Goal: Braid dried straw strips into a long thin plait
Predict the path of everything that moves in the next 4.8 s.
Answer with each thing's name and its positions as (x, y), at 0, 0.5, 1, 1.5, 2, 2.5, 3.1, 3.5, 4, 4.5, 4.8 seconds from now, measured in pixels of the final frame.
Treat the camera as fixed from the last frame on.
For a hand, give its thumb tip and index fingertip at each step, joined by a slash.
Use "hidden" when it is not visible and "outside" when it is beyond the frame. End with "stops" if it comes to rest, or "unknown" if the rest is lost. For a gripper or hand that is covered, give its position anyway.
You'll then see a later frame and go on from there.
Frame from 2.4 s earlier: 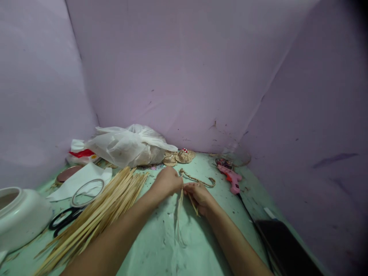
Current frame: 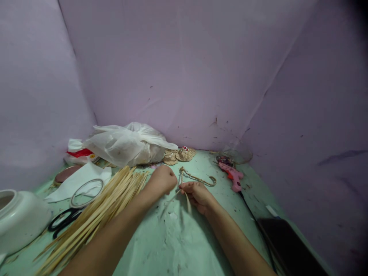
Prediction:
left hand: (177, 186)/(176, 189) (180, 192)/(179, 194) (180, 192)/(179, 191) (178, 194)/(177, 194) (175, 196)/(176, 196) (175, 195)/(176, 198) (178, 188)/(181, 191) (180, 195)/(178, 198) (144, 173)/(145, 174) (143, 179)/(143, 177) (151, 171)/(149, 171)
right hand: (182, 190)/(182, 190) (183, 193)/(181, 193) (182, 204)/(180, 201) (188, 187)/(186, 188) (181, 190)/(181, 195) (182, 192)/(182, 195) (181, 188)/(183, 192) (183, 195)/(183, 195) stops

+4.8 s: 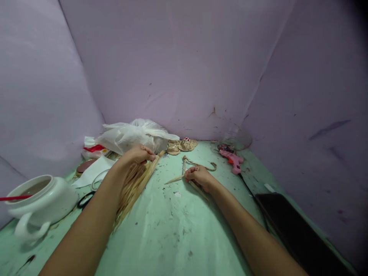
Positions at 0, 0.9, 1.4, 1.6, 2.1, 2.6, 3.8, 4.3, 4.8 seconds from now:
dried straw strip: (144, 178) (148, 189) (161, 187) (162, 185) (159, 191) (164, 186) (171, 183) hidden hidden
dried straw strip: hidden hidden hidden hidden (152, 183) hidden (150, 169) stops
left hand: (156, 158)/(155, 159) (161, 169)/(160, 170) (169, 175)/(171, 177) (170, 176)/(173, 177) (161, 167)/(162, 167) (174, 175)/(175, 177) (179, 177)/(179, 178) (181, 176)/(181, 179) (183, 178)/(183, 179)

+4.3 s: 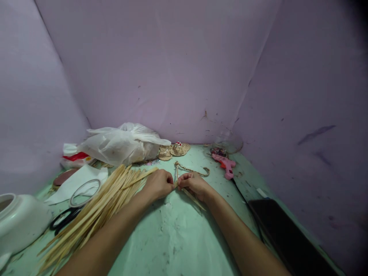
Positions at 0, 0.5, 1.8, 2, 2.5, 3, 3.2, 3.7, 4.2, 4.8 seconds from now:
left hand: (173, 185)/(173, 187) (175, 186)/(175, 188) (175, 185)/(173, 188) (173, 187)/(172, 188) (172, 185)/(171, 186) (173, 185)/(172, 186) (171, 186)/(173, 189) (173, 185)/(172, 174) (174, 181)/(172, 176) (171, 185)/(171, 186)
right hand: (179, 186)/(178, 185) (176, 186)/(178, 185) (182, 186)/(177, 186) (181, 190)/(179, 190) (176, 192)/(174, 192) (175, 185)/(176, 188) (176, 184)/(175, 188) (175, 184)/(174, 187) (174, 183)/(174, 182) (174, 182)/(173, 187)

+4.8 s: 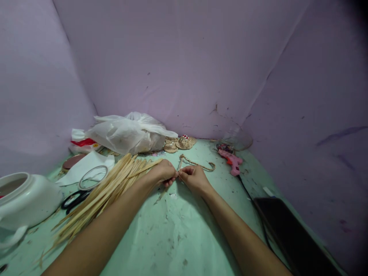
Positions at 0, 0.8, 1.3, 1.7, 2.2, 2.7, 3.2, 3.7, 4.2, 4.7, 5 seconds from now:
dried straw strip: (143, 169) (143, 169) (143, 169) (143, 169) (143, 169) (143, 169) (143, 169) (143, 169) (144, 185) (156, 189) (162, 188)
left hand: (176, 176)/(176, 177) (179, 179)/(175, 175) (180, 177)/(178, 178) (177, 181)/(178, 183) (170, 178)/(172, 180) (181, 186)/(182, 186) (179, 178)/(182, 180) (173, 181)/(173, 184) (158, 165)/(158, 165) (174, 181)/(174, 182) (173, 178)/(175, 179)
right hand: (179, 174)/(178, 178) (182, 184)/(180, 184) (187, 168)/(184, 173) (181, 179)/(180, 182) (181, 179)/(183, 183) (184, 180)/(182, 180) (180, 178)/(181, 179) (183, 180)/(182, 183) stops

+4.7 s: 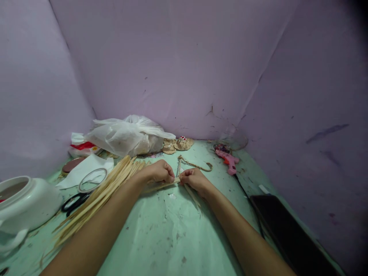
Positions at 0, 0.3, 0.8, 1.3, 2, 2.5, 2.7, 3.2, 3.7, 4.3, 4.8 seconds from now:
dried straw strip: (155, 189) (161, 188) (163, 189) hidden hidden hidden hidden hidden hidden hidden hidden
left hand: (172, 182)/(173, 182) (172, 178)/(173, 180) (176, 180)/(174, 183) (178, 180)/(176, 184) (175, 180)/(176, 182) (173, 182)/(176, 182) (174, 180)/(175, 182) (174, 181)/(176, 183) (174, 181)/(177, 175) (185, 177)/(174, 180) (180, 180)/(181, 180)
right hand: (181, 181)/(180, 182) (181, 181)/(181, 183) (179, 179)/(180, 182) (177, 180)/(178, 183) (181, 189)/(178, 186) (174, 194)/(174, 194) (184, 173)/(184, 177) (178, 180)/(179, 184) (178, 180)/(176, 181) (181, 179)/(178, 179) (179, 178)/(178, 179)

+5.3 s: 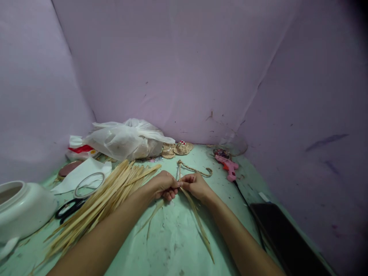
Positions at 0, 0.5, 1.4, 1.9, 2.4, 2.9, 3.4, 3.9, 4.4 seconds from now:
left hand: (183, 184)/(178, 190) (180, 188)/(176, 189) (176, 188)/(174, 189) (174, 191)/(176, 193) (174, 193)/(175, 196) (176, 197)/(176, 198) (177, 184)/(177, 187) (172, 190)/(172, 192) (159, 186)/(159, 188)
right hand: (175, 185)/(177, 187) (182, 187)/(182, 190) (183, 180)/(182, 186) (178, 186)/(179, 193) (179, 189)/(179, 193) (179, 190)/(176, 192) (178, 187)/(178, 189) (178, 191)/(178, 196) (178, 191)/(179, 197)

